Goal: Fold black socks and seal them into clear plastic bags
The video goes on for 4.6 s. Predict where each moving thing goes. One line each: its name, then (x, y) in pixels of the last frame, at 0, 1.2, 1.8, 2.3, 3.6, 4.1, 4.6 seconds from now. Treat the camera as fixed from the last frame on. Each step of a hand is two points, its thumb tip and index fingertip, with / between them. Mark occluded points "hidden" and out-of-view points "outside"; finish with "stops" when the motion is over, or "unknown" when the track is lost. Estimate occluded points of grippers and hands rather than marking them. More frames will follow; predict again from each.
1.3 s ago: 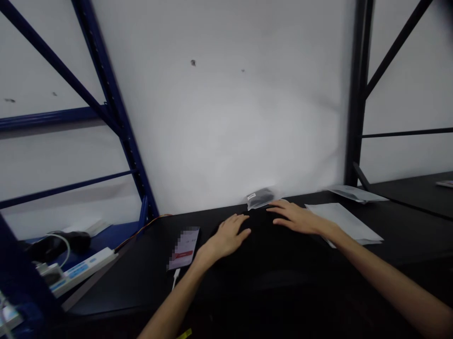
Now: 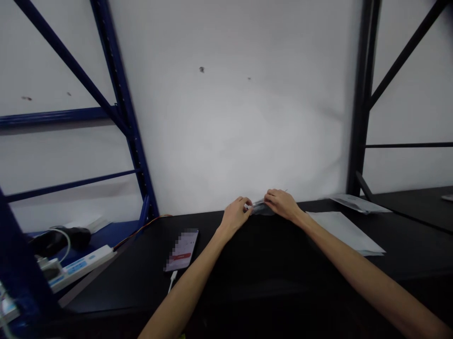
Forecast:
translucent plastic bag: (260, 206) (259, 203) (260, 204) (254, 208) (276, 188) (332, 231) (342, 230)
black fabric garment: (260, 209) (260, 205) (257, 204) (250, 207) (240, 186) (238, 195) (246, 196)
left hand: (252, 207)/(252, 205) (243, 207)/(243, 209) (246, 211)/(250, 206) (249, 214)/(249, 199) (232, 188)/(234, 188) (232, 195)/(233, 195) (244, 198)/(242, 195)
right hand: (266, 200)/(266, 201) (273, 198)/(269, 197) (272, 197)/(272, 197) (262, 201)/(258, 200) (287, 189)/(279, 181) (332, 236)/(321, 227) (262, 206)/(259, 187)

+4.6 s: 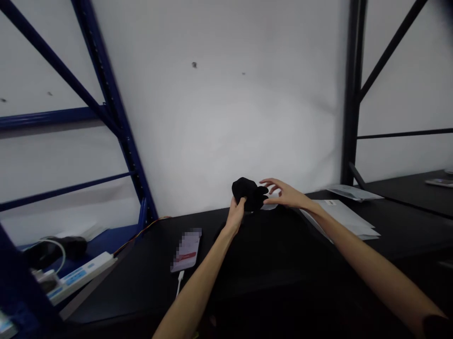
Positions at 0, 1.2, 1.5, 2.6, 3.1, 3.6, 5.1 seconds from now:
black fabric garment: (248, 193) (271, 219) (270, 220) (266, 222) (262, 193) (271, 214) (267, 233)
left hand: (246, 196)/(244, 192) (259, 213)/(252, 202) (251, 213)/(253, 204) (233, 209)/(233, 210) (224, 184)/(226, 181) (218, 176)/(218, 179) (232, 234)/(237, 222)
right hand: (265, 203)/(260, 184) (299, 219)/(282, 208) (289, 218)/(280, 211) (292, 199)/(288, 200) (297, 181)/(295, 179) (300, 168)/(293, 170) (290, 210)/(288, 200)

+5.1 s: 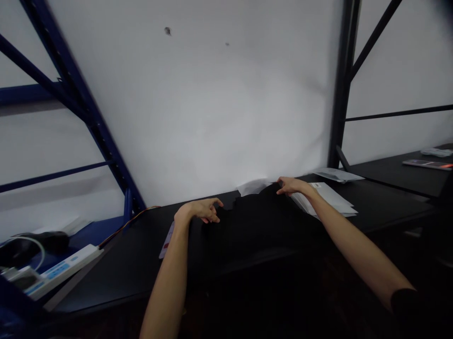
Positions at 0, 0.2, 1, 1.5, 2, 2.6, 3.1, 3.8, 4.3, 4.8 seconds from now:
translucent plastic bag: (253, 186) (253, 186) (250, 188) (252, 179) (248, 187) (248, 190) (245, 186) (247, 187) (242, 188) (247, 189)
black fabric garment: hidden hidden (252, 189) (253, 177) (250, 187) (250, 191) (248, 191) (249, 191) (242, 190) (246, 191)
left hand: (218, 220)/(224, 208) (213, 206)/(220, 197) (230, 203)/(239, 201) (232, 194)/(235, 182) (233, 185)/(233, 186) (243, 192)/(244, 196) (242, 192)/(243, 196) (235, 190)/(237, 194) (227, 183)/(230, 177) (240, 188)/(240, 197)

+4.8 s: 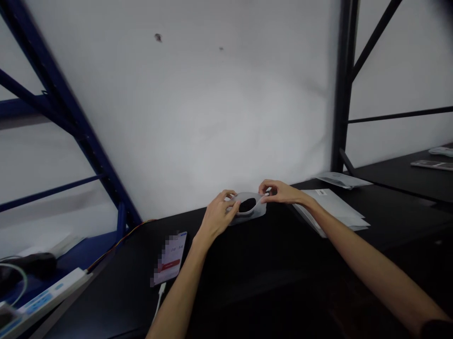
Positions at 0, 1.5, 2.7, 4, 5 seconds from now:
translucent plastic bag: (247, 206) (291, 168) (349, 218) stops
black fabric garment: (247, 204) (228, 187) (246, 200) (256, 212) (244, 222)
left hand: (240, 202)/(241, 211) (222, 188)/(224, 184) (251, 208)/(245, 193) (257, 219)/(253, 204) (214, 198)/(212, 189)
right hand: (262, 201)/(262, 196) (304, 168)/(294, 156) (247, 190)/(244, 193) (265, 213)/(261, 203) (274, 205)/(266, 202)

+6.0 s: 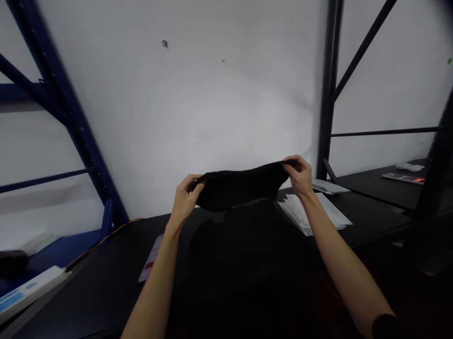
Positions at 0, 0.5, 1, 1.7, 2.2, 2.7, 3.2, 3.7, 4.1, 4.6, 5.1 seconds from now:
black fabric garment: (242, 186) (242, 208) (242, 229) (243, 227) (245, 228) (247, 226) (245, 225) (246, 223) (248, 224) (250, 225) (250, 232)
left hand: (206, 183)/(208, 180) (200, 178)/(202, 177) (209, 226)/(214, 224) (220, 235)/(221, 227) (217, 246)/(222, 239) (224, 239)/(232, 228) (233, 206)/(230, 202) (228, 208)/(232, 205) (227, 207)/(235, 204) (235, 210)/(239, 206) (229, 228)/(238, 221)
right hand: (281, 165)/(282, 163) (270, 164)/(270, 165) (282, 212)/(277, 216) (268, 218)/(269, 213) (279, 235)/(276, 229) (280, 219)/(272, 217) (262, 210)/(258, 204) (269, 206)/(264, 202) (273, 205)/(261, 203) (271, 207)/(261, 204) (271, 216)/(266, 217)

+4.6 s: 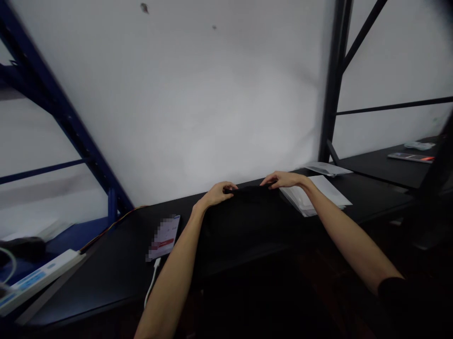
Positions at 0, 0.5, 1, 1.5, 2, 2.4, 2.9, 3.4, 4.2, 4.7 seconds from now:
black fabric garment: (249, 208) (249, 215) (245, 213) (245, 213) (239, 211) (238, 212) (232, 217) (227, 212) (237, 206) (234, 205)
left hand: (234, 195)/(238, 191) (228, 211)/(237, 206) (202, 246)/(215, 228) (203, 227)/(205, 224) (201, 197)/(197, 204) (205, 204)/(200, 210) (204, 203)/(195, 213) (221, 184)/(215, 192) (234, 196)/(232, 200) (232, 206)/(219, 215)
right hand: (269, 191)/(260, 188) (269, 199)/(265, 201) (291, 223)/(280, 215) (300, 224)/(291, 216) (274, 186)/(277, 184) (273, 192)/(274, 187) (220, 212)/(217, 195) (220, 217)/(221, 210) (242, 202)/(242, 204) (235, 193)/(231, 193)

